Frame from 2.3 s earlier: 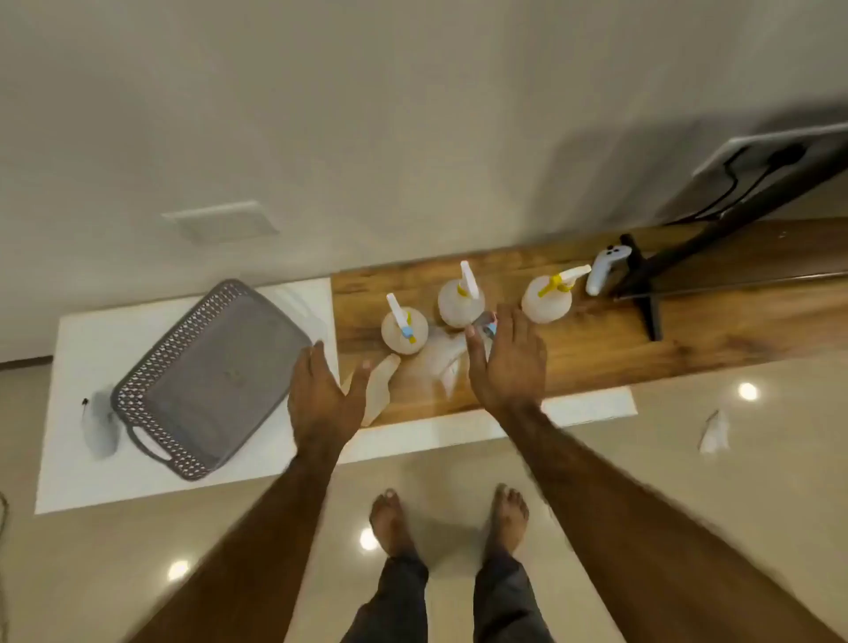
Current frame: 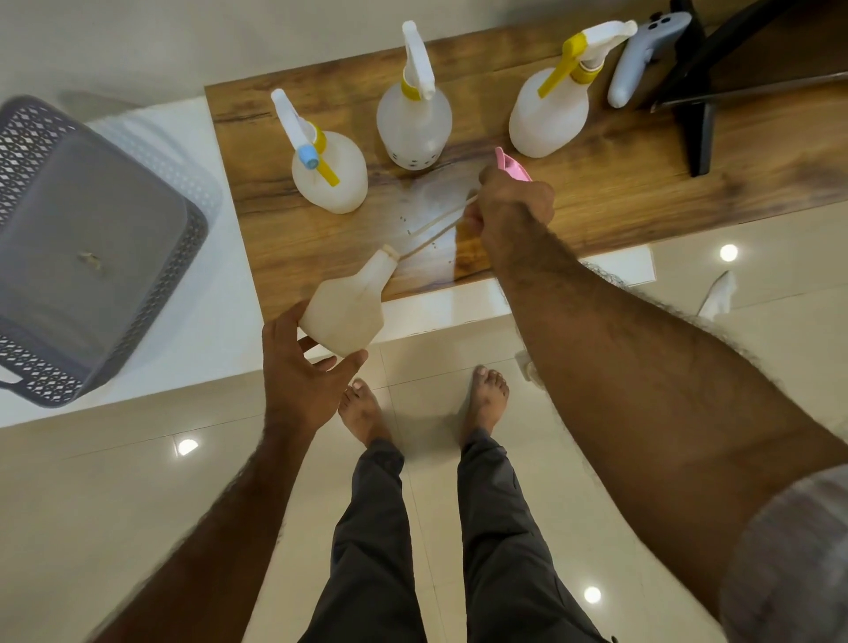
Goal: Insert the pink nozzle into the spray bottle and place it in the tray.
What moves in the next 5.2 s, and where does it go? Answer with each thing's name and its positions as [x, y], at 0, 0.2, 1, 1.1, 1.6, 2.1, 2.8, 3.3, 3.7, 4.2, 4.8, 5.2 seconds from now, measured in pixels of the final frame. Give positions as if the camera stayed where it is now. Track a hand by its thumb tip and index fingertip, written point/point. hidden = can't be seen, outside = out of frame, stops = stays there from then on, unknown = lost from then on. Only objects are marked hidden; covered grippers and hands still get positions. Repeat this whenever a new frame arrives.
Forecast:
translucent cream bottle body: [346, 310] [346, 310] [354, 329] [354, 332] [352, 326] [376, 312] [378, 299] [387, 286] [400, 284] [407, 285] [417, 287] [419, 285]
pink spray nozzle with blue trigger: hidden [513, 175] [528, 178] [528, 176] [518, 175] [479, 202] [447, 217] [445, 196] [448, 194] [455, 199] [466, 187] [481, 193]
left hand: [364, 349]/[312, 305] [364, 349]/[311, 304] [369, 368]/[320, 317] [369, 369]/[320, 319] [368, 362]/[316, 312] [395, 352]/[341, 305] [397, 333]/[341, 290] [338, 276]/[385, 291] [393, 272]/[355, 267] [370, 276]/[390, 286] [391, 288]/[392, 289] [392, 289]/[389, 290]

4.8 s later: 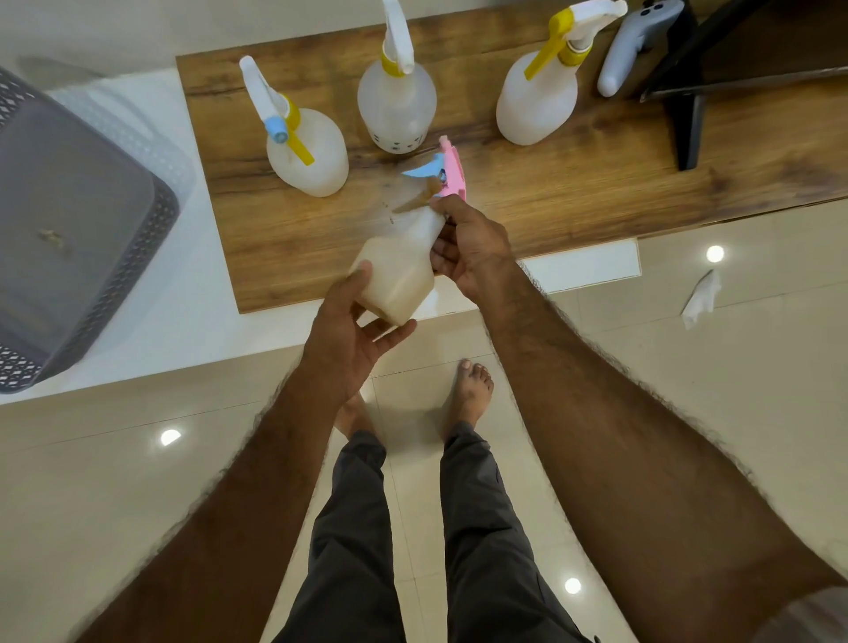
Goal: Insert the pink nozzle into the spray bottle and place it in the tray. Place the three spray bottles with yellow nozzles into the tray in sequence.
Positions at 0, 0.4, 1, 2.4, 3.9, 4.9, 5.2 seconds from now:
translucent cream bottle body: [396, 274] [399, 273] [399, 271] [423, 276] [111, 238] [15, 128] [7, 121]
pink spray nozzle with blue trigger: [449, 171] [465, 177] [469, 183] [478, 186] outside outside outside
left hand: [368, 274]/[371, 275] [370, 275]/[368, 277] [363, 263]/[384, 280] [402, 275]/[416, 287] [59, 248]/[17, 194] outside [96, 179]/[40, 159]
right hand: [426, 205]/[431, 214] [428, 204]/[433, 213] [430, 207]/[435, 221] [440, 207]/[446, 218] [29, 239]/[63, 207] [4, 142]/[10, 117] [117, 176]/[132, 159]

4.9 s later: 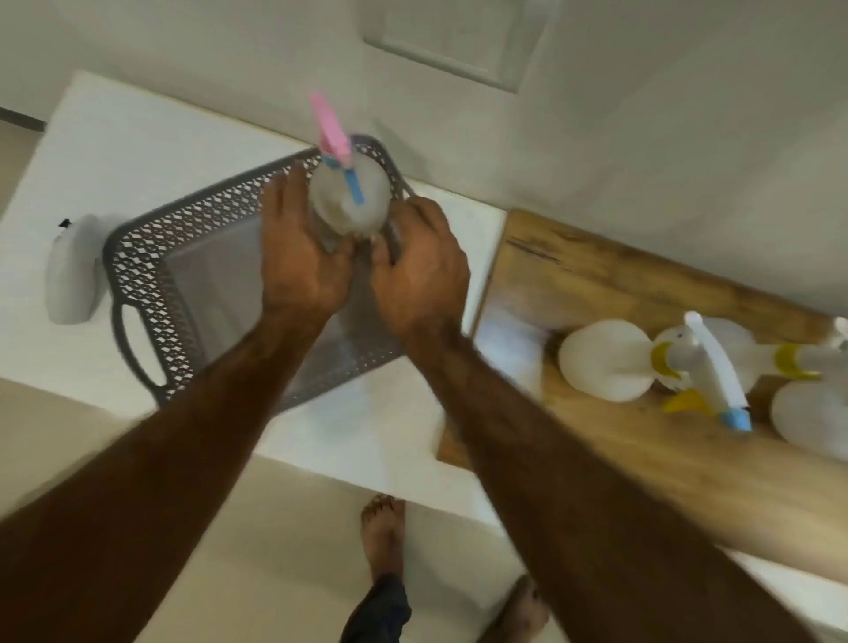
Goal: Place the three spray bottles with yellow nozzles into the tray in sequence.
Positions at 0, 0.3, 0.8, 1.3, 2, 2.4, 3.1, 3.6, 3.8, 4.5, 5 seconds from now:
spray bottle with yellow trigger and blue tip: [616, 359] [616, 359] [616, 359] [615, 349] [467, 273] [373, 268] [374, 260] [385, 262] stops
spray bottle with white trigger and yellow collar: [726, 351] [726, 351] [726, 351] [726, 351] [726, 351] [726, 351] [726, 351] [726, 351] [726, 351] [697, 378] [453, 377]
left hand: [361, 222]/[314, 176] [443, 310]/[406, 268] [629, 417]/[594, 348] [629, 389]/[597, 317] [478, 300]/[431, 245] [389, 285]/[363, 248] [409, 310]/[355, 277] [671, 412]/[647, 362] [716, 398]/[692, 346] [684, 407]/[654, 334] [459, 405]/[389, 338]
right hand: [380, 235]/[390, 211] [463, 316]/[469, 298] [635, 417]/[663, 409] [608, 393]/[651, 351] [471, 312]/[519, 246] [387, 290]/[403, 233] [457, 328]/[473, 302] [699, 424]/[725, 411] [709, 414]/[767, 384] [669, 403]/[716, 346] [435, 428]/[475, 325]

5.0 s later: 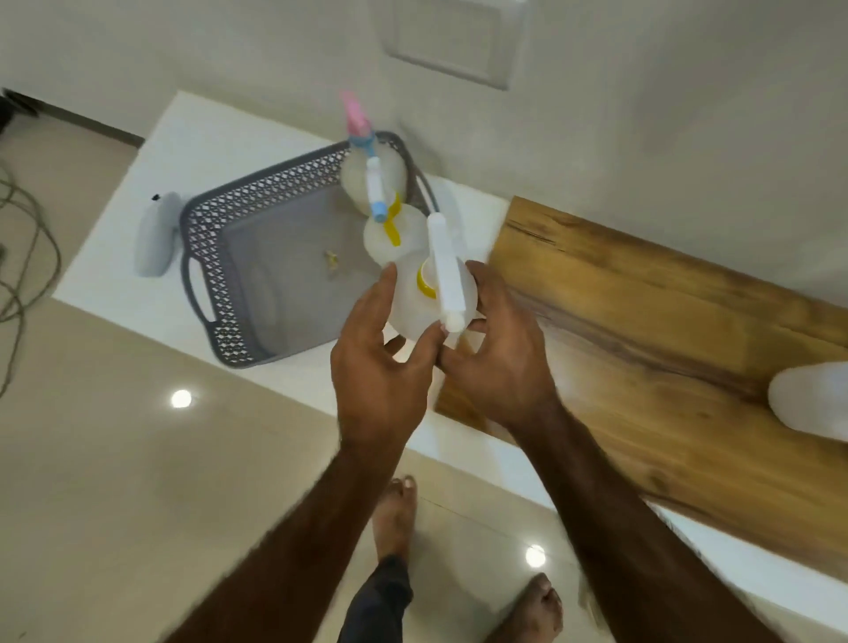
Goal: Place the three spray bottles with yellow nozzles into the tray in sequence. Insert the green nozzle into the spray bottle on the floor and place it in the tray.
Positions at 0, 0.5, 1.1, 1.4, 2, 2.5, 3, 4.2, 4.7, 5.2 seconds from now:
spray bottle with white trigger and yellow collar: [432, 294] [297, 248] [314, 206] [311, 196] stops
spray bottle with yellow trigger and yellow tip: [812, 400] [812, 400] [812, 400] [812, 400] [812, 400] [812, 400] [831, 393] [382, 290] [317, 264] [313, 260]
left hand: [440, 327]/[387, 269] [300, 256]/[254, 221] [313, 214]/[276, 197] [317, 205]/[284, 191] [476, 292]/[471, 282] [717, 386]/[708, 363] [846, 436]/[841, 362] [410, 312]/[359, 256] [352, 282]/[306, 259] [348, 287]/[300, 260]
right hand: [417, 338]/[458, 264] [295, 274]/[309, 223] [314, 231]/[325, 186] [322, 242]/[322, 202] [506, 316]/[508, 299] [778, 443]/[787, 428] [834, 438]/outside [380, 329]/[410, 257] [345, 300]/[346, 256] [350, 303]/[365, 267]

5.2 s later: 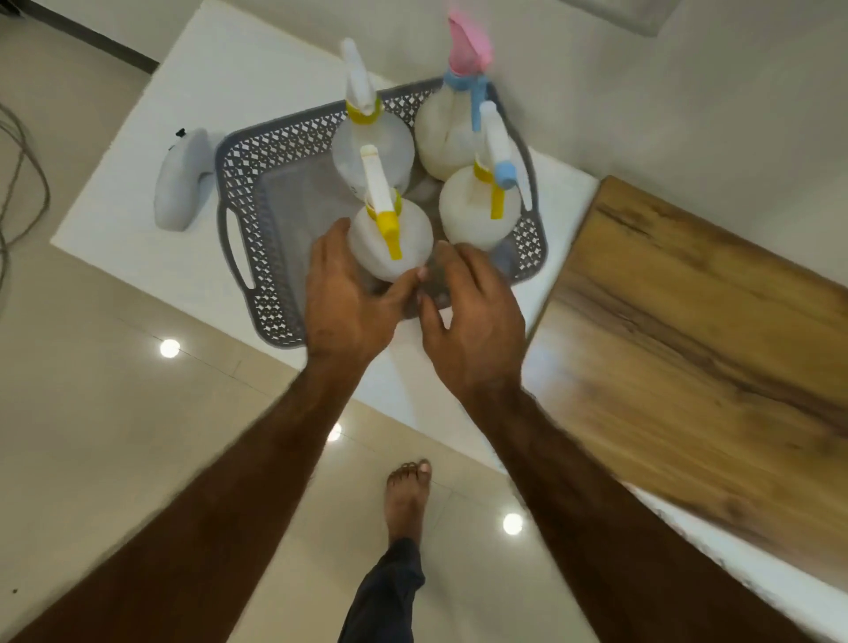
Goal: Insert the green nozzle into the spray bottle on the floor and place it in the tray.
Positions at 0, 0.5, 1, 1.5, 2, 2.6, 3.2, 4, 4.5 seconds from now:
spray bottle with yellow trigger and yellow tip: [390, 236] [533, 352] hidden hidden hidden hidden hidden hidden hidden
left hand: [423, 271]/[363, 231] [638, 515]/[629, 481] outside outside/[658, 623] outside/[635, 584] outside outside outside outside
right hand: [427, 292]/[446, 249] [654, 504]/[673, 474] outside outside outside outside outside outside outside

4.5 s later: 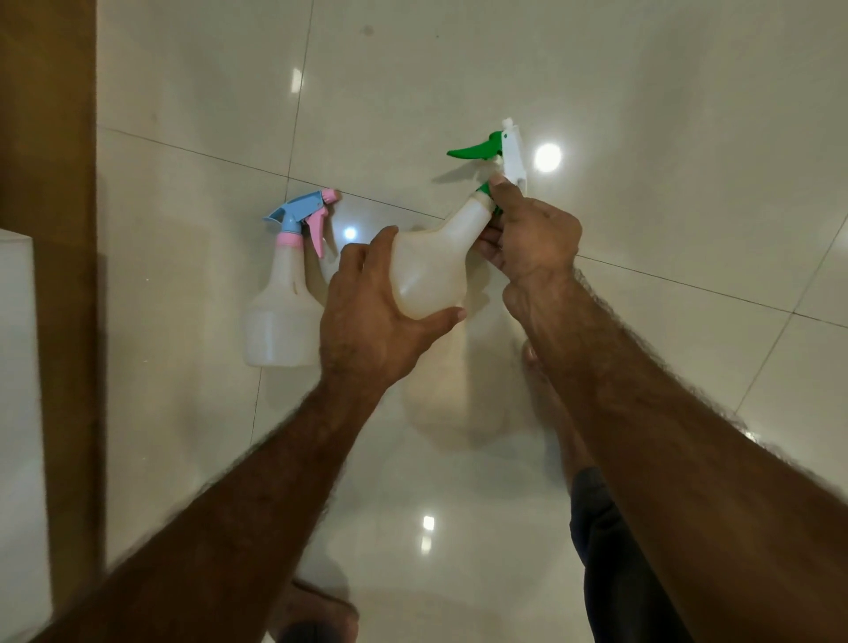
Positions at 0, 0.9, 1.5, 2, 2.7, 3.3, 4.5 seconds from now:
green and white spray nozzle: [502, 155] [504, 156] [508, 143] [508, 143] [506, 152] [503, 152] [530, 153]
yellowed translucent bottle body: [432, 265] [448, 279] [459, 272] [455, 275] [453, 267] [446, 271] [452, 259]
left hand: [465, 314]/[393, 233] [391, 257]/[457, 300] [427, 255]/[438, 276] [414, 256]/[451, 290] [494, 293]/[407, 247] [432, 255]/[400, 263] [472, 273]/[409, 242]
right hand: [491, 179]/[489, 207] [490, 180]/[492, 206] [498, 171]/[501, 192] [501, 179]/[496, 193] [499, 178]/[500, 197] [495, 180]/[497, 197] [513, 182]/[510, 199]

